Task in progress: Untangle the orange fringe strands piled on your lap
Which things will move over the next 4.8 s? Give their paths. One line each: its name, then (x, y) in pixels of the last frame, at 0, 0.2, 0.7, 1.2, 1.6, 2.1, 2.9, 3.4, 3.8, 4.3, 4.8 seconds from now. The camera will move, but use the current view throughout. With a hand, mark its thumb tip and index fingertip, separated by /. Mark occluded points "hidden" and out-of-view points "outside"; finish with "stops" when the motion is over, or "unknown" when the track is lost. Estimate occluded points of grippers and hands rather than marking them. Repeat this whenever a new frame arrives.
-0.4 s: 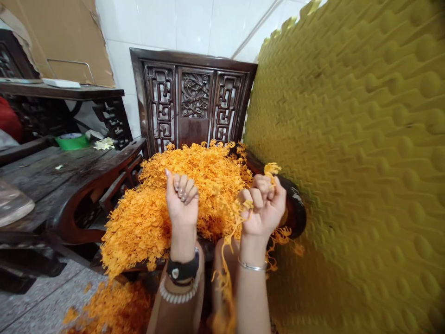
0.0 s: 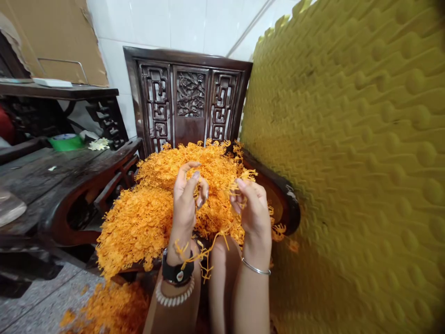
orange plastic branching strand: (221, 232) (221, 231) (214, 232) (206, 227) (204, 234) (208, 250) (221, 253) (228, 243) (216, 229) (221, 228) (222, 229)
left hand: (198, 172)/(201, 169) (202, 178)/(206, 187) (215, 181)/(215, 202) (204, 191)/(199, 212) (182, 184)/(185, 215) (198, 178)/(200, 196) (235, 195)/(225, 214) (196, 171)/(195, 194) (202, 174)/(206, 186) (188, 170)/(192, 200) (245, 212)/(235, 211)
right hand: (236, 180)/(238, 196) (222, 184)/(231, 202) (217, 180)/(220, 203) (217, 193)/(227, 212) (248, 200)/(242, 222) (224, 190)/(218, 200) (221, 216)/(237, 227) (252, 191)/(256, 214) (253, 171)/(244, 184) (270, 169)/(252, 171) (276, 172)/(259, 165)

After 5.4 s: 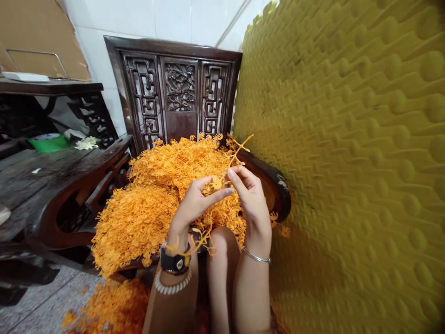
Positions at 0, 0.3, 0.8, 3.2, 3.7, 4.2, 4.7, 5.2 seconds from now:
orange plastic branching strand: (216, 199) (238, 217) (243, 213) hidden hidden hidden hidden hidden
orange plastic branching strand: hidden hidden hidden (225, 166) (231, 167) (221, 200) (218, 170) (203, 186)
left hand: (230, 189)/(225, 191) (218, 176)/(214, 189) (210, 176)/(202, 197) (223, 177)/(220, 187) (222, 181)/(217, 192) (217, 183)/(213, 193) (209, 177)/(204, 190) (195, 169)/(196, 177)
right hand: (228, 172)/(225, 179) (234, 168)/(235, 185) (237, 163)/(242, 185) unknown

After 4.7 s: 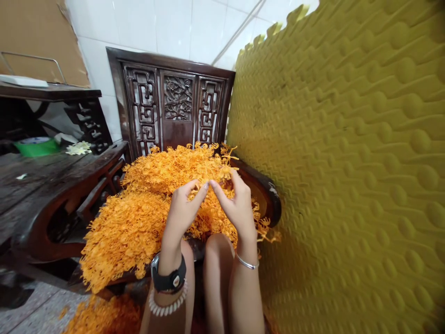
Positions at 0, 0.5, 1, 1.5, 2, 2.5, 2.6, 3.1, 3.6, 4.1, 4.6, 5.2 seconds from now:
orange plastic branching strand: (217, 178) (202, 193) (199, 198) (216, 195) (222, 194) (226, 200) (223, 199) (221, 200) (213, 202) (224, 206) (236, 200) (225, 202)
left hand: (208, 185)/(203, 197) (196, 176)/(196, 184) (202, 181)/(199, 193) (212, 184)/(209, 189) (197, 175)/(196, 193) (204, 182)/(209, 192) (202, 181)/(208, 192) (214, 181)/(213, 193) (207, 185)/(206, 194) (218, 180)/(213, 193) (195, 177)/(196, 197) (216, 183)/(209, 193)
right hand: (217, 181)/(219, 176) (212, 183)/(215, 194) (205, 190)/(203, 185) (223, 175)/(226, 191) (239, 172)/(236, 191) (227, 176)/(225, 187) (223, 178)/(223, 187) (221, 182)/(222, 184) (214, 177)/(214, 187) (228, 171)/(230, 191) (265, 173)/(255, 194) (224, 178)/(234, 197)

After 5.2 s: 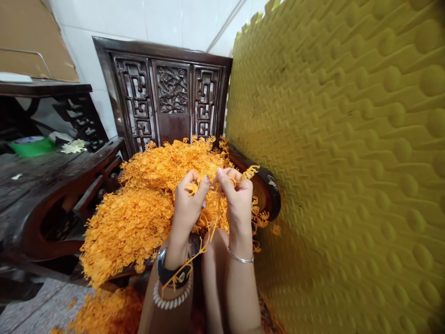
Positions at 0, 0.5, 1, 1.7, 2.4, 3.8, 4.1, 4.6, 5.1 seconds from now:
orange plastic branching strand: (219, 197) (224, 196) (224, 196) (234, 199) (228, 195) (234, 195) (235, 201) (232, 201) (227, 195)
left hand: (209, 178)/(203, 188) (212, 179)/(215, 172) (226, 185)/(225, 192) (213, 175)/(214, 185) (213, 176)/(213, 190) (241, 194)/(234, 207) (245, 216)/(230, 223) (208, 180)/(217, 178) (219, 190)/(209, 207)
right hand: (217, 172)/(229, 191) (233, 166)/(236, 189) (236, 164)/(235, 179) (258, 162)/(253, 186) (252, 164)/(245, 177) (257, 164)/(255, 184) (272, 168)/(262, 191) (233, 187)/(245, 202) (212, 189)/(228, 200)

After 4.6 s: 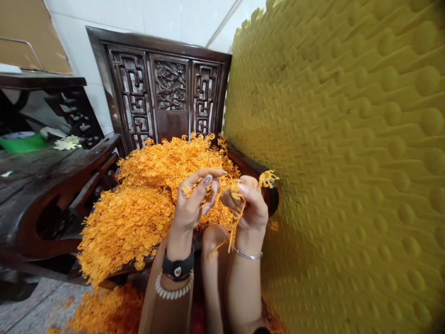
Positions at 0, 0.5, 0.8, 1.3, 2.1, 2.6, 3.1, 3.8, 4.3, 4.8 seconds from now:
orange plastic branching strand: (235, 197) (230, 191) (214, 191) (218, 194) (222, 179) (194, 198) (224, 217) (233, 215) hidden hidden
left hand: (211, 176)/(220, 174) (222, 186)/(211, 203) (197, 171)/(202, 196) (165, 163)/(179, 188) (202, 173)/(195, 193) (187, 168)/(185, 187) (92, 179)/(115, 182) (127, 207)/(113, 196) (141, 237)/(115, 214) (224, 276)/(213, 244)
right hand: (236, 183)/(247, 198) (215, 185)/(230, 196) (227, 167)/(226, 187) (251, 161)/(242, 182) (202, 172)/(200, 172) (190, 178)/(193, 191) (242, 160)/(234, 176) (252, 161)/(245, 166) unknown

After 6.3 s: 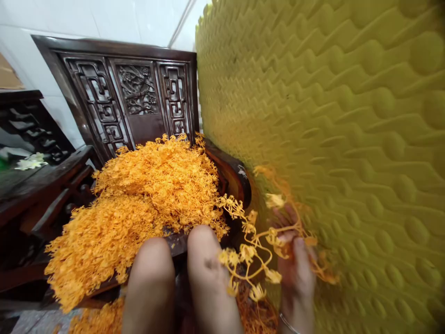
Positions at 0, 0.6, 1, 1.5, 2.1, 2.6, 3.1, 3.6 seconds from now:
orange plastic branching strand: (268, 241) (221, 221) (212, 196) (172, 182) (158, 193) (183, 189) (142, 186) (137, 181)
right hand: (295, 236)/(281, 242) (238, 206)/(234, 204) (232, 171)/(225, 171) (192, 153)/(192, 170) (177, 166)/(174, 172) (259, 157)/(245, 153) (167, 179)/(168, 173) (140, 166)/(141, 173)

